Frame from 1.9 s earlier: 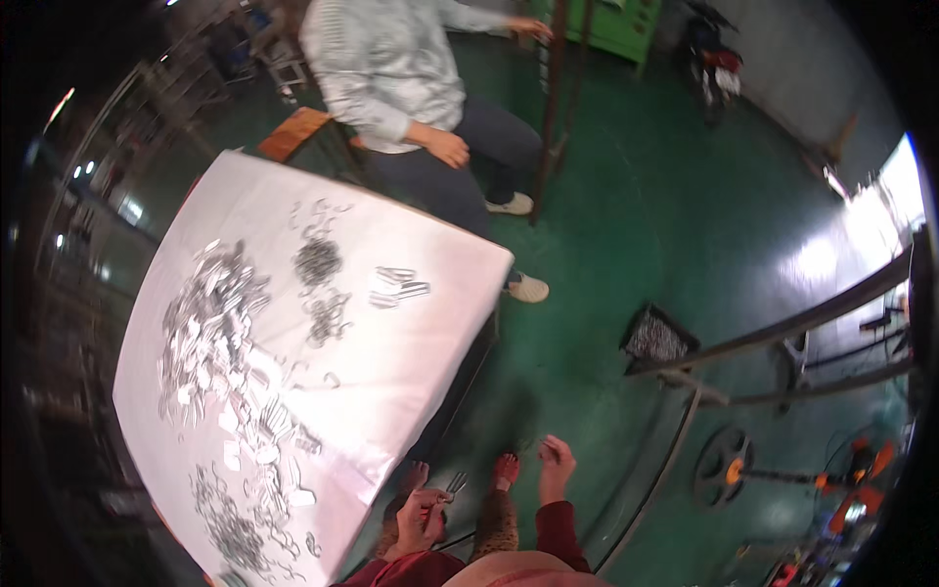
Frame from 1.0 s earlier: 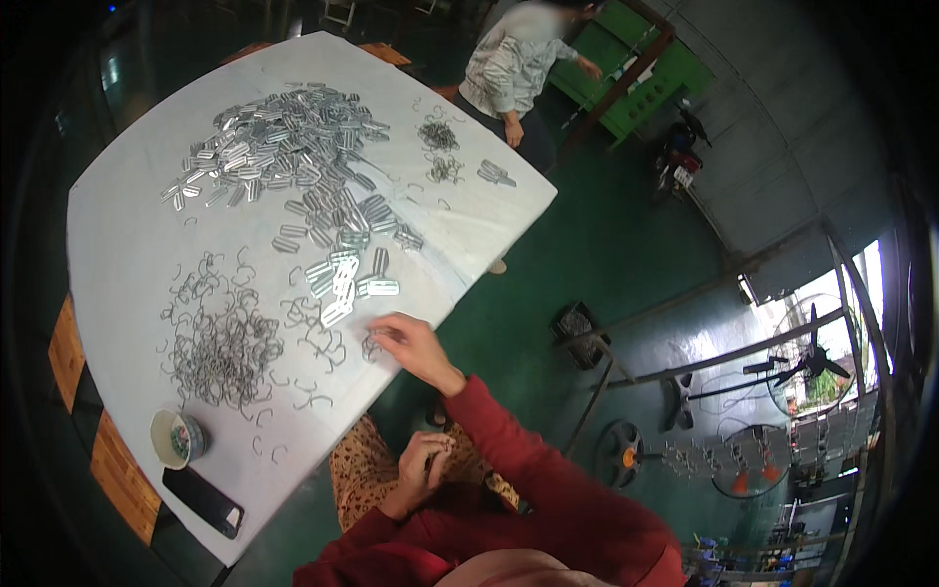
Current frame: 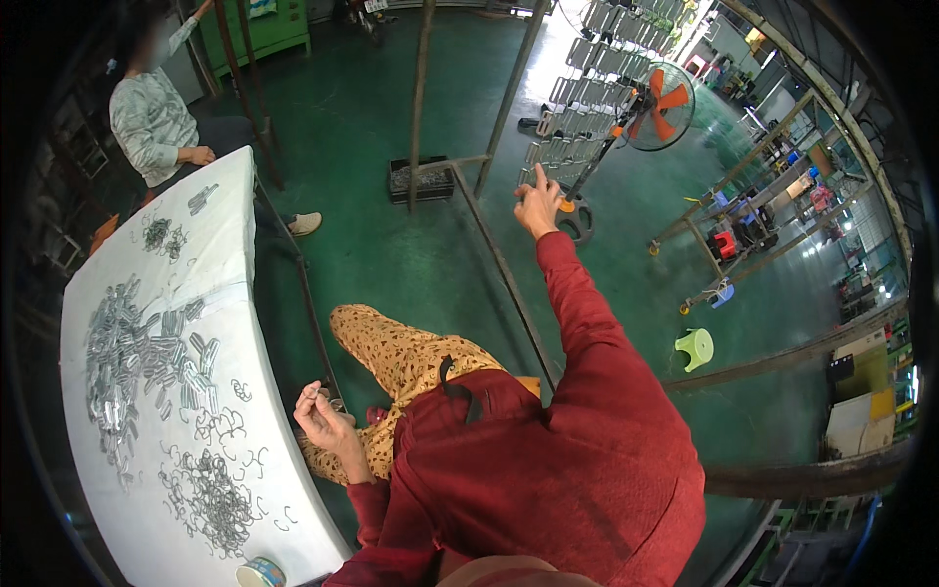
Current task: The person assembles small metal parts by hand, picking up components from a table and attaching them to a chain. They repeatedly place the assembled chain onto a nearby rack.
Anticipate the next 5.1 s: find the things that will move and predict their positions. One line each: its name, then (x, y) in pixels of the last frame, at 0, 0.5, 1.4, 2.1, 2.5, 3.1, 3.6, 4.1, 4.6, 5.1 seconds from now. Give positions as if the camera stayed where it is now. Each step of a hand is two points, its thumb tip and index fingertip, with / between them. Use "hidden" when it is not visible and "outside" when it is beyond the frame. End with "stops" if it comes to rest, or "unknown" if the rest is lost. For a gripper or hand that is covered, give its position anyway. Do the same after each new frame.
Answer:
short chain of metal plates and hooks: (329, 401) (332, 382) (333, 380) (338, 361) (330, 368) (341, 375) (333, 373) (339, 393) (360, 382) (347, 395)
left hand: (320, 398)/(317, 397) (316, 387)/(313, 386) (317, 381)/(315, 380) (333, 367)/(331, 368) (334, 373)/(330, 377) (351, 381)/(344, 387) (339, 380)/(334, 386) (341, 395)/(339, 400) (364, 386)/(362, 390) (360, 395)/(349, 399)
right hand: (520, 206)/(518, 194) (534, 192)/(529, 183) (570, 83)/(562, 73) outside (379, 189)/(365, 189) (361, 230)/(350, 226) (361, 217)/(351, 211) (381, 225)/(372, 222) (369, 253)/(358, 250) (296, 281)/(286, 278)

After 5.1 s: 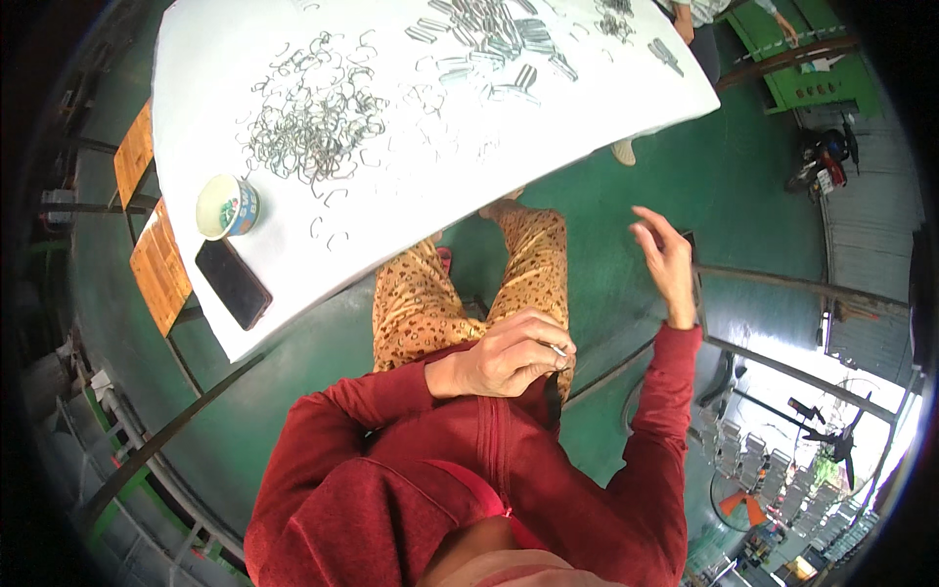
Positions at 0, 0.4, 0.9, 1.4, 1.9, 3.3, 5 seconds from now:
short chain of metal plates and hooks: (559, 352) (534, 297) (537, 267) (568, 240) (564, 245) (547, 218) (550, 248)
slotted silver metal plate: (514, 94) (517, 93) (549, 159) (590, 217) (589, 226) (553, 202) hidden
left hand: (560, 366)/(558, 360) (533, 302)/(530, 302) (536, 274)/(532, 273) (558, 251)/(557, 247) (556, 258)/(556, 244) (438, 149)/(438, 146) (543, 249)/(542, 250)
right hand: (639, 228)/(638, 211) (525, 106)/(523, 96) (553, 169)/(550, 154) (586, 233)/(600, 210) (590, 237)/(602, 216) (557, 211)/(562, 191) (578, 209)/(578, 182)

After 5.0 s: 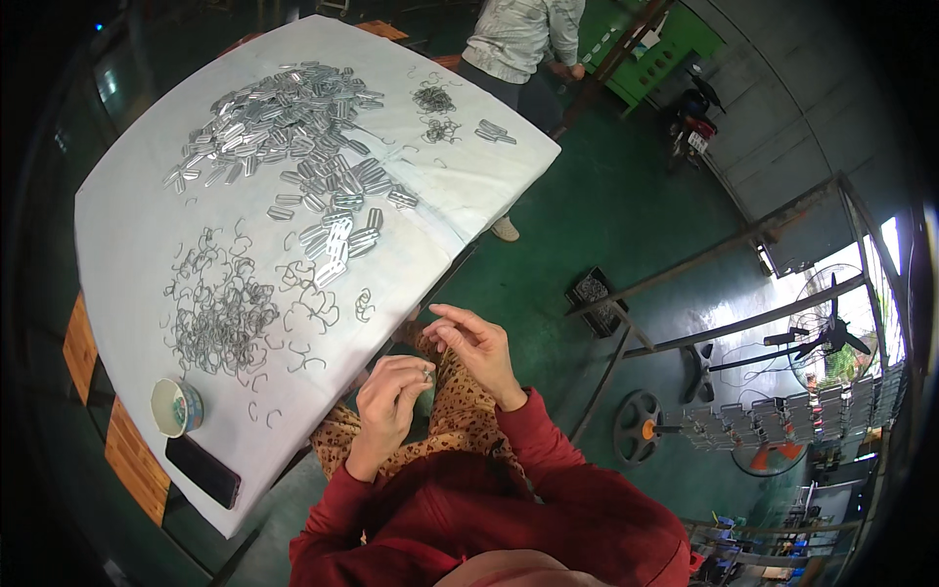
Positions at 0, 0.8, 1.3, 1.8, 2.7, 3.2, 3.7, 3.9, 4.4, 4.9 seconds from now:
short chain of metal plates and hooks: (427, 374) (430, 374) (432, 381) (432, 373) (426, 375) (403, 324) (396, 345) (398, 345) (387, 362) (383, 359)
left hand: (423, 377)/(421, 379) (424, 379)/(424, 380) (432, 386)/(427, 381) (423, 380)/(425, 379) (390, 361)/(394, 359) (355, 302)/(349, 298) (343, 308)/(340, 300) (347, 313)/(345, 306) (330, 333)/(329, 327) (321, 339)/(323, 334)
right hand: (441, 330)/(433, 306) (436, 333)/(428, 310) (435, 336)/(427, 312) (451, 324)/(451, 291) (628, 236)/(632, 221) (624, 165)/(637, 163) (634, 162)/(639, 160) (626, 163)/(629, 162) (610, 144)/(613, 143) (588, 136)/(595, 127)

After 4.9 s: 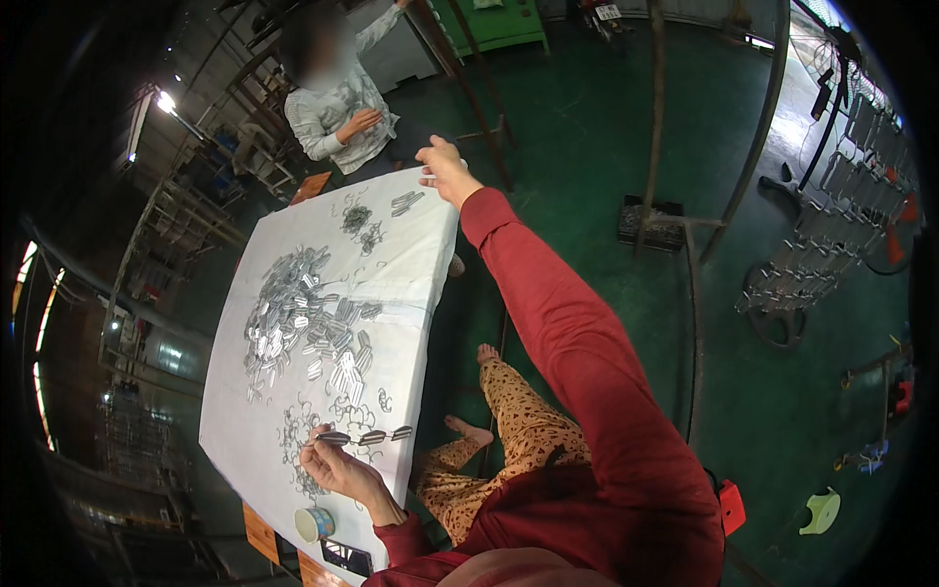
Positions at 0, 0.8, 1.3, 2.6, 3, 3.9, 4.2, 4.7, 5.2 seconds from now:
short chain of metal plates and hooks: (368, 437) (374, 433) (376, 429) (377, 433) (378, 433) (447, 456) (453, 453) stops
left hand: (316, 444)/(316, 441) (321, 438)/(321, 435) (324, 435)/(323, 431) (326, 435)/(327, 431) (330, 437)/(331, 434) (452, 460)/(442, 460) (461, 461)/(449, 459) stops
right hand: (415, 161)/(427, 141) (381, 332)/(365, 332) (374, 336)/(359, 334) (371, 351)/(356, 350) (386, 361)/(371, 355) (511, 369)/(506, 361) (515, 367)/(509, 359) (522, 375)/(516, 369) (527, 374)/(523, 369)

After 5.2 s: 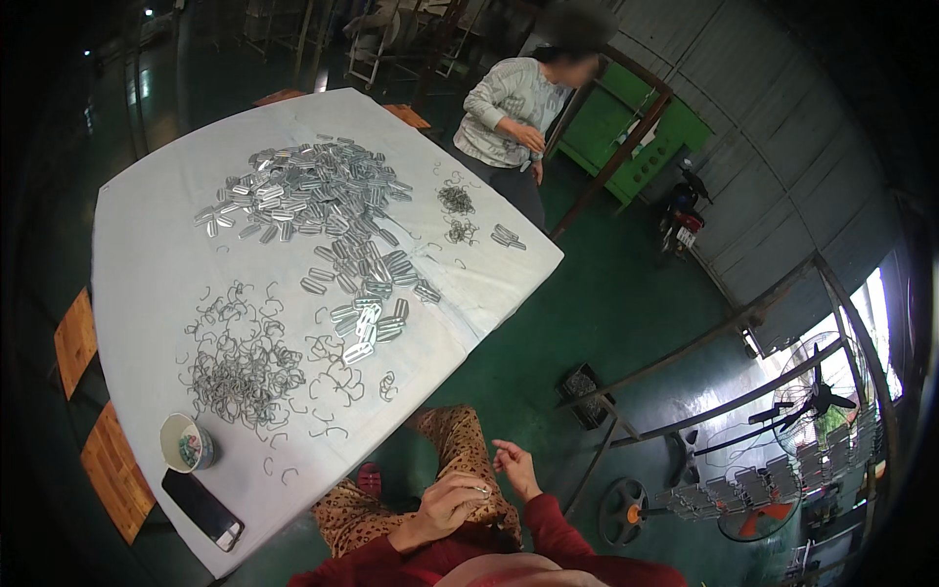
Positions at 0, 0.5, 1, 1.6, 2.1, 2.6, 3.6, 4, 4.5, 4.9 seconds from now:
short chain of metal plates and hooks: (483, 492) (466, 504) (478, 457) (564, 435) (585, 416) (597, 438) (574, 453) (554, 435) (553, 444) (548, 446)
left hand: (482, 498)/(483, 494) (474, 504)/(481, 504) (473, 446)/(472, 441) (550, 412)/(549, 411) (578, 408)/(574, 406) (591, 433)/(589, 428) (569, 435)/(566, 419) (544, 428)/(544, 425) (544, 431)/(542, 429) (537, 432)/(534, 432)
right hand: (500, 445)/(494, 437) (508, 463)/(502, 460) (575, 496)/(571, 487) (583, 459)/(580, 449) (574, 453)/(569, 446) (582, 466)/(579, 458) (590, 470)/(588, 461) (580, 468)/(577, 460) (583, 473)/(580, 465) (574, 467)/(572, 459)

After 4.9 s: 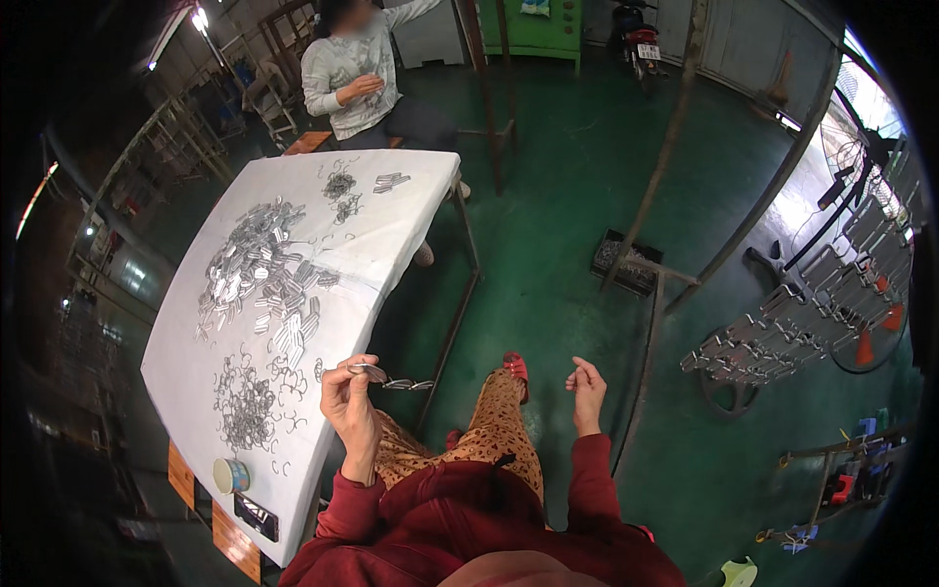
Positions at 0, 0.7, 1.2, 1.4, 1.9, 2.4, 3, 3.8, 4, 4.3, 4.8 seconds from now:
short chain of metal plates and hooks: (392, 380) (428, 361) (399, 377) (419, 336) (494, 154) (499, 72) (492, 49) (511, 28) (511, 26) (513, 31) (498, 47)
left hand: (359, 371)/(356, 372) (400, 352)/(398, 352) (382, 362)/(378, 361) (413, 330)/(409, 330) (494, 162)/(492, 158) (486, 69)/(484, 66) (486, 51)/(484, 48) (512, 29)/(510, 28) (514, 27)/(512, 26) (513, 32)/(510, 31) (504, 50)/(502, 44)
right hand: (579, 368)/(573, 358) (597, 372)/(591, 363) (579, 338)/(575, 328) (560, 266)/(566, 253) (555, 162)/(558, 152) (566, 91)/(565, 86) (545, 91)/(542, 92) (496, 68)/(498, 70) (505, 73)/(502, 78) (527, 80)/(520, 88) (475, 60)/(454, 62)

